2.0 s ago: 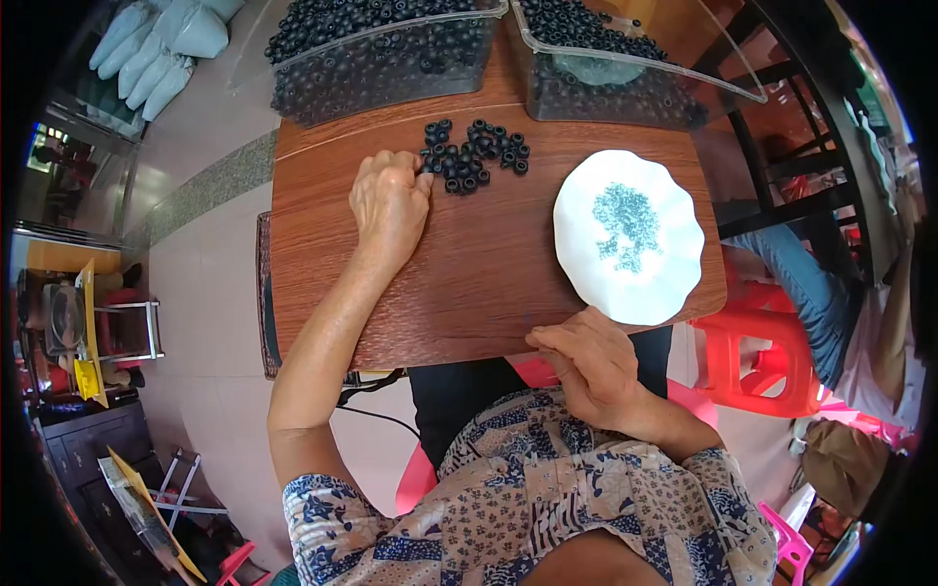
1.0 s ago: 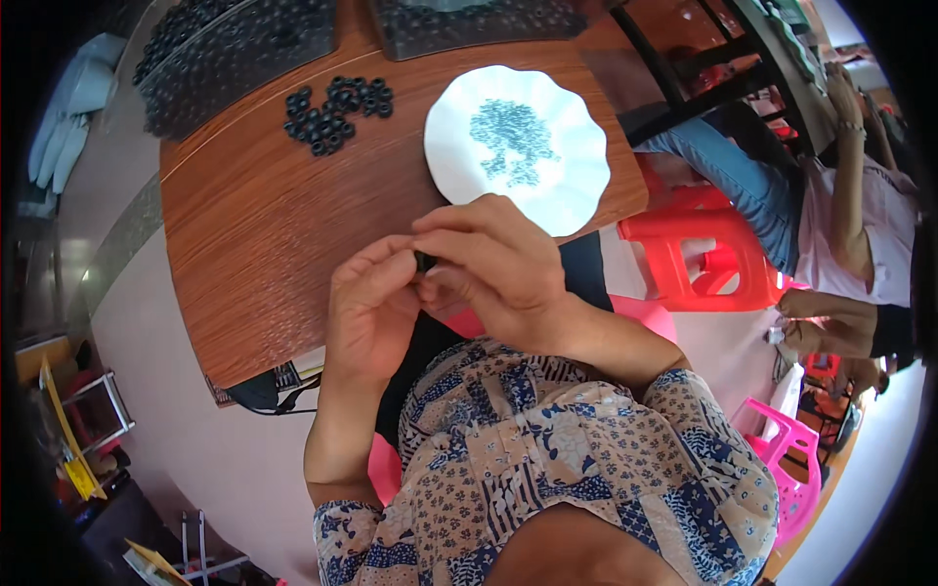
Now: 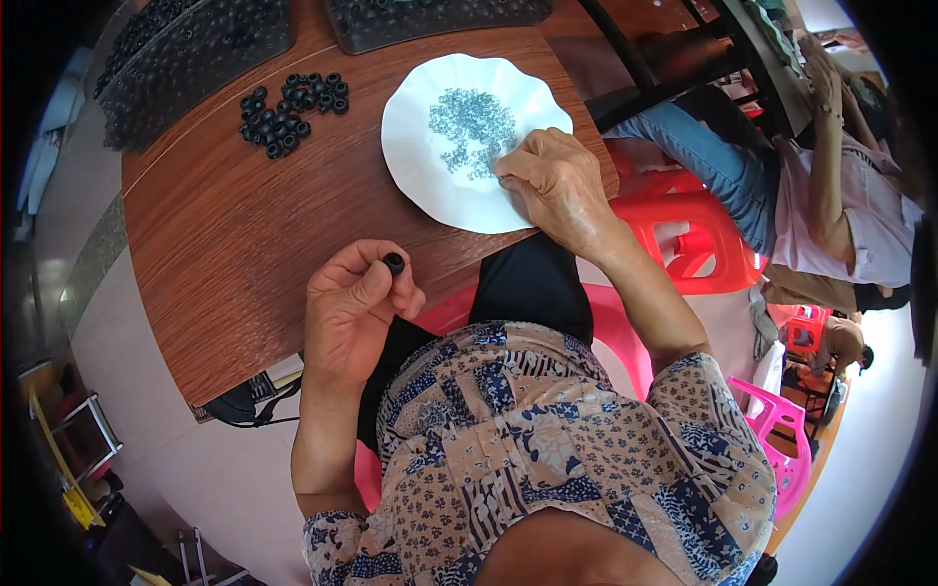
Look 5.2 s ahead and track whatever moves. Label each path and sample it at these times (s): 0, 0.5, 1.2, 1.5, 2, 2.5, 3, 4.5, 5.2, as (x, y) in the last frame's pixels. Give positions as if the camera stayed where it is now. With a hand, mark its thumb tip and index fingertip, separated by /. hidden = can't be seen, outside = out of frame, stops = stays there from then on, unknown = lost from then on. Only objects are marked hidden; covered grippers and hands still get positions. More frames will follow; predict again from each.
black plastic bead: (393, 264) (396, 259) (397, 258) (369, 258) (268, 239) (276, 239) (273, 245) (397, 236) (398, 243)
left hand: (378, 263)/(398, 256) (380, 260)/(399, 250) (391, 269)/(396, 244) (365, 268)/(370, 240) (265, 249)/(270, 227) (268, 251)/(275, 226) (268, 256)/(272, 232) (383, 246)/(396, 221) (387, 252)/(395, 229)
right hand: (515, 175)/(508, 169) (503, 189)/(500, 177) (412, 261)/(410, 247) (374, 253)/(386, 247) (243, 118)/(242, 112) (249, 135)/(251, 123) (225, 172)/(225, 168) (423, 241)/(411, 223) (415, 242)/(410, 234)

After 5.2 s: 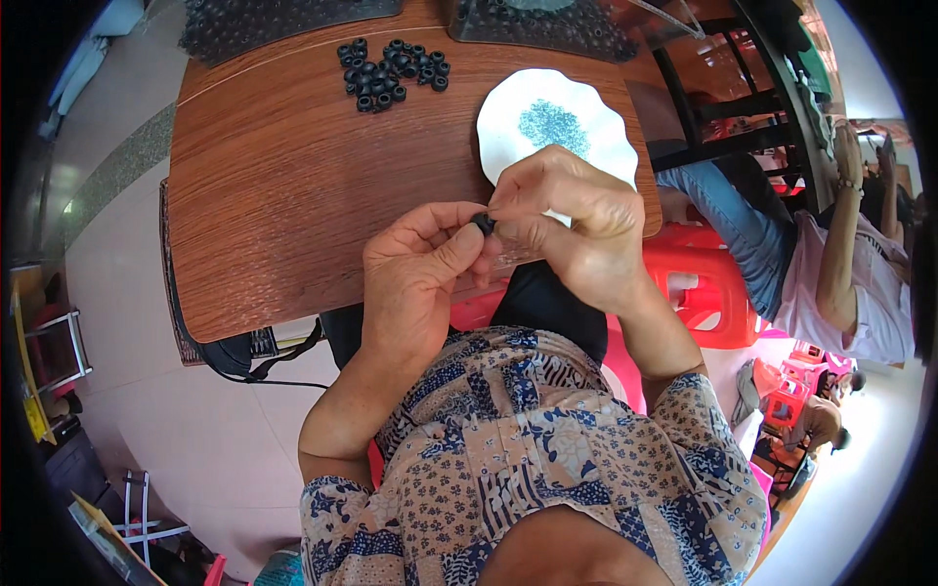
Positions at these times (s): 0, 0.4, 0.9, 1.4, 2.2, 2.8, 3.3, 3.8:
black plastic bead: (482, 223) (483, 225) (478, 217) (465, 217) (447, 206) (450, 210) (374, 140) hidden
left hand: (472, 227)/(481, 209) (472, 228)/(483, 212) (466, 220)/(477, 206) (452, 215)/(467, 205) (429, 208)/(444, 198) (426, 208)/(448, 200) (376, 145)/(373, 129) outside
right hand: (504, 225)/(506, 216) (507, 224)/(503, 214) (501, 224)/(491, 202) (481, 232)/(481, 202) (457, 222)/(457, 187) (461, 220)/(461, 191) (478, 238)/(491, 185) (525, 241)/(522, 218)

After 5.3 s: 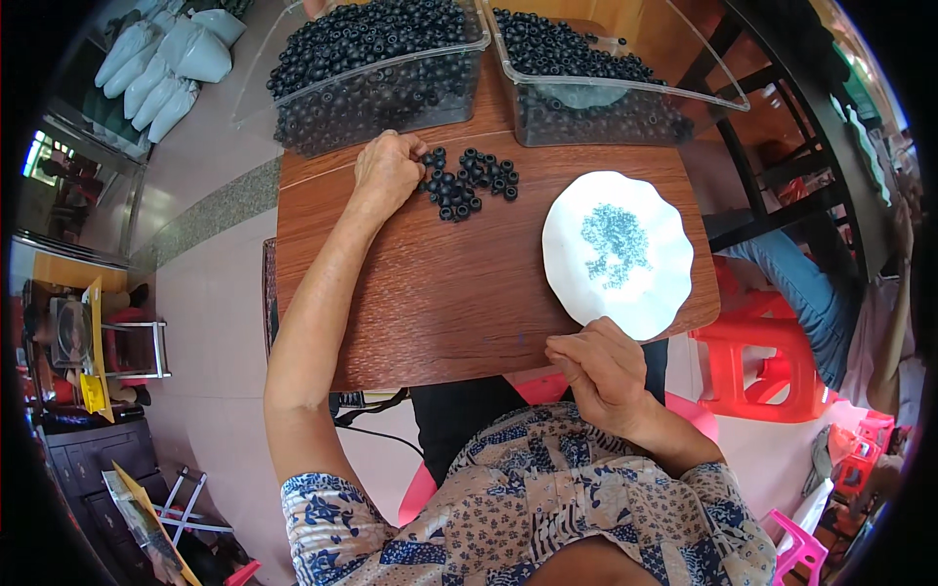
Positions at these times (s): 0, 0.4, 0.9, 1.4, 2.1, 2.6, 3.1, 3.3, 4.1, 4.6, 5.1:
black plastic bead: (427, 158) (421, 152) (495, 268) (539, 313) (541, 327) (529, 314) (514, 305) (515, 303) (537, 316) (544, 319) (529, 310)
tiny metal spring: hidden hidden hidden hidden hidden hidden hidden hidden (573, 313) (549, 320) (530, 309)
left hand: (425, 166)/(419, 150) (420, 155)/(419, 149) (491, 277)/(494, 256) (522, 317)/(546, 297) (527, 329)/(541, 313) (509, 314)/(530, 306) (497, 304)/(518, 301) (499, 302)/(519, 299) (525, 317)/(539, 304) (534, 322)/(545, 306) (519, 312)/(534, 303)
right hand: (562, 352)/(559, 340) (560, 355)/(558, 344) (558, 304)/(556, 279) (555, 311)/(550, 289) (570, 328)/(569, 315) (533, 369)/(529, 359) (628, 288)/(621, 278) (620, 284)/(610, 277) (587, 315)/(583, 303) (561, 321)/(554, 312) (565, 325)/(555, 313)

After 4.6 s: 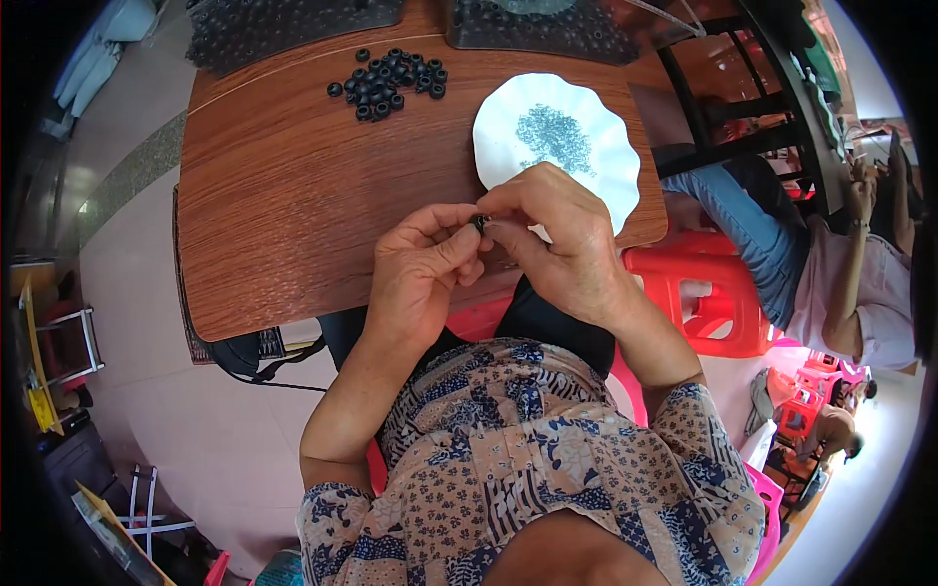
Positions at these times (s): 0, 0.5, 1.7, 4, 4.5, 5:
black plastic bead: (478, 223) (459, 212) (454, 213) (483, 233) (477, 230) (468, 229)
tiny metal spring: (485, 220) (461, 211) (456, 212) hidden hidden hidden
left hand: (466, 225)/(478, 209) (448, 214)/(465, 205) (439, 218)/(458, 200) (475, 237)/(483, 221) (471, 232)/(478, 219) (455, 232)/(470, 221)
right hand: (498, 222)/(491, 209) (504, 226)/(492, 207) (497, 239)/(496, 219) (499, 234)/(494, 220) (491, 247)/(488, 215) (480, 235)/(481, 214)

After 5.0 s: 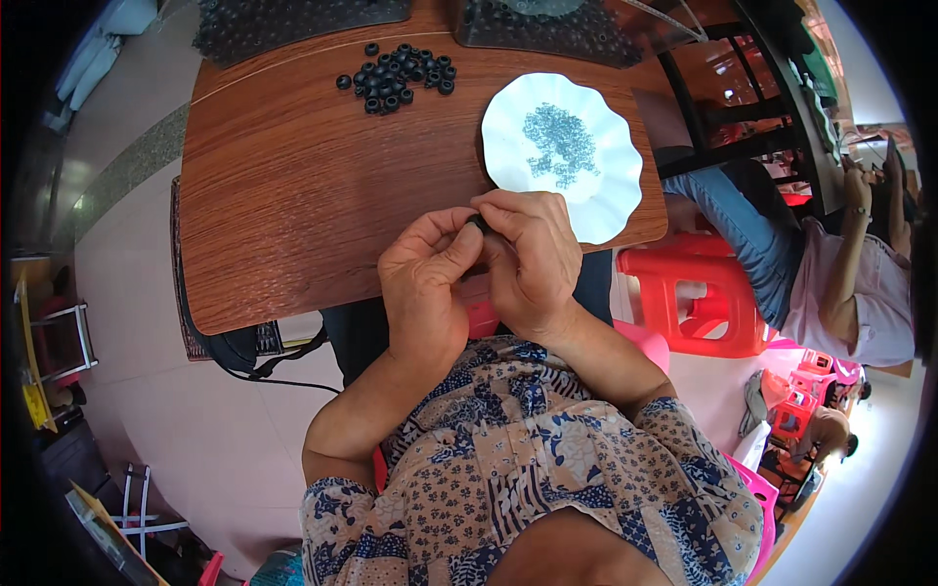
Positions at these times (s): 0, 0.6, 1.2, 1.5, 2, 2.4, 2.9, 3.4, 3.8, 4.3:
black plastic bead: (476, 223) (469, 215) (470, 215) (404, 162) hidden hidden hidden hidden hidden hidden
black plastic bead: (343, 82) (343, 82) (343, 82) (343, 82) (343, 82) (343, 82) (342, 110) (488, 199) (494, 204) (500, 224)
left hand: (464, 224)/(478, 215) (452, 215)/(466, 207) (457, 216)/(469, 213) (401, 160)/(400, 147) outside (332, 79)/(336, 61) (343, 117)/(343, 111) (469, 194)/(486, 179) (472, 200)/(495, 194) (474, 217)/(497, 211)
right hand: (487, 229)/(491, 207) (479, 227)/(480, 193) (483, 226)/(480, 196) (496, 240)/(498, 190) (522, 246)/(523, 215) (511, 249)/(509, 225) (517, 258)/(513, 238) (517, 223)/(522, 185) (522, 229)/(527, 191) (511, 234)/(506, 203)

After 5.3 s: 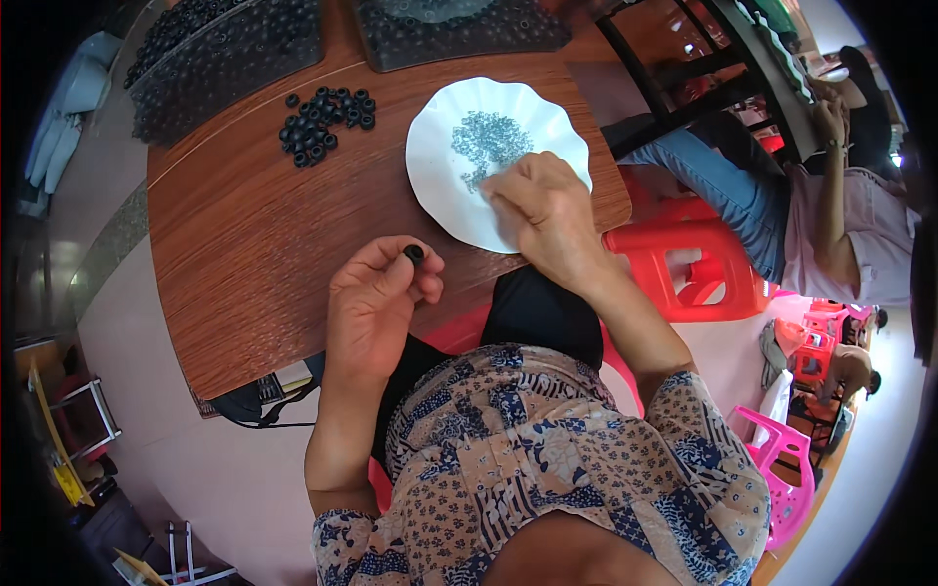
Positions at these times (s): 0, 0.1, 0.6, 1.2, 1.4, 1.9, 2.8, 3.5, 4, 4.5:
black plastic bead: (413, 253) (409, 251) (407, 248) (412, 246) (414, 244) (414, 250) (313, 233) (312, 231) (314, 231) (346, 240)
tiny metal spring: hidden hidden hidden hidden (425, 241) (383, 236) (317, 229) (317, 228) (317, 227) (351, 237)
left hand: (399, 257)/(417, 248) (396, 255)/(414, 244) (395, 253)/(413, 242) (401, 251)/(416, 234) (404, 251)/(417, 230) (405, 254)/(418, 236) (306, 242)/(317, 225) (307, 238)/(317, 222) (303, 236)/(319, 224) (334, 245)/(352, 229)
right hand: (504, 194)/(493, 182) (498, 192)/(486, 178) (491, 187)/(473, 177) (466, 229)/(453, 216) (444, 243)/(430, 229) (440, 248)/(418, 234) (282, 167)/(278, 161) (280, 148)/(273, 145) (349, 223)/(336, 205) (407, 227)/(382, 211)

